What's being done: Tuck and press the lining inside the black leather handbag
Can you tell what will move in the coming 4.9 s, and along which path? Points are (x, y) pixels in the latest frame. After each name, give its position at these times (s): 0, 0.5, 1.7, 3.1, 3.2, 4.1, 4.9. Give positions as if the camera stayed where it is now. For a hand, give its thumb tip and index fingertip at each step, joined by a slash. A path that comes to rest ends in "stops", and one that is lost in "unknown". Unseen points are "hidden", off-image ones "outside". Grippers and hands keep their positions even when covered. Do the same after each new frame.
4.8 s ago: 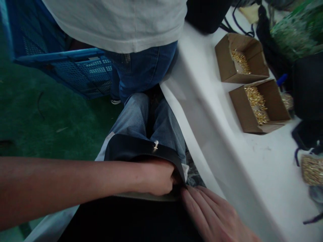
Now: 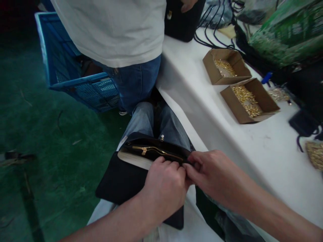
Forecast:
black leather handbag: (146, 168) (144, 167) (145, 160) (144, 164) stops
left hand: (187, 176)/(183, 181) (169, 166)/(172, 175) (174, 167)/(176, 159) (167, 169)/(173, 166) (167, 169)/(173, 166) (167, 167)/(173, 166) (170, 172)/(174, 171)
right hand: (189, 166)/(194, 175) (187, 167)/(191, 176) (192, 166)/(186, 170) (188, 172)/(182, 175) (190, 170)/(182, 174) (186, 167)/(178, 169) (184, 170)/(179, 174)

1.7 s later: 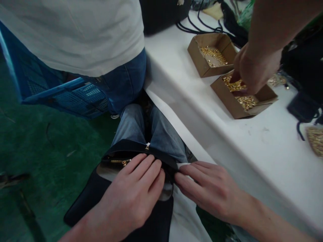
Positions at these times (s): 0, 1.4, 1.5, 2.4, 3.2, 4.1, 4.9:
left hand: (162, 186)/(165, 173) (157, 184)/(165, 179) (158, 184)/(165, 179) (157, 181)/(165, 177) (162, 187)/(166, 184) (165, 193)/(164, 187) (165, 194)/(170, 181)
right hand: (183, 182)/(178, 184) (180, 188)/(174, 191) (181, 187)/(174, 189) (178, 182)/(170, 183) (176, 184)/(171, 189) (174, 186)/(171, 191) (176, 189)/(173, 197)

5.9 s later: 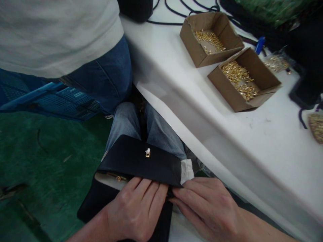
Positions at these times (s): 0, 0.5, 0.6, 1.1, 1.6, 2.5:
left hand: (160, 202)/(167, 187) (165, 204)/(170, 188) (163, 204)/(170, 188) (163, 201)/(168, 186) (164, 193)/(169, 185) (160, 185)/(167, 179)
right hand: (179, 195)/(174, 199) (179, 195)/(175, 204) (179, 194)/(178, 207) (180, 196)/(173, 199) (183, 195)/(179, 199) (182, 196)/(189, 201)

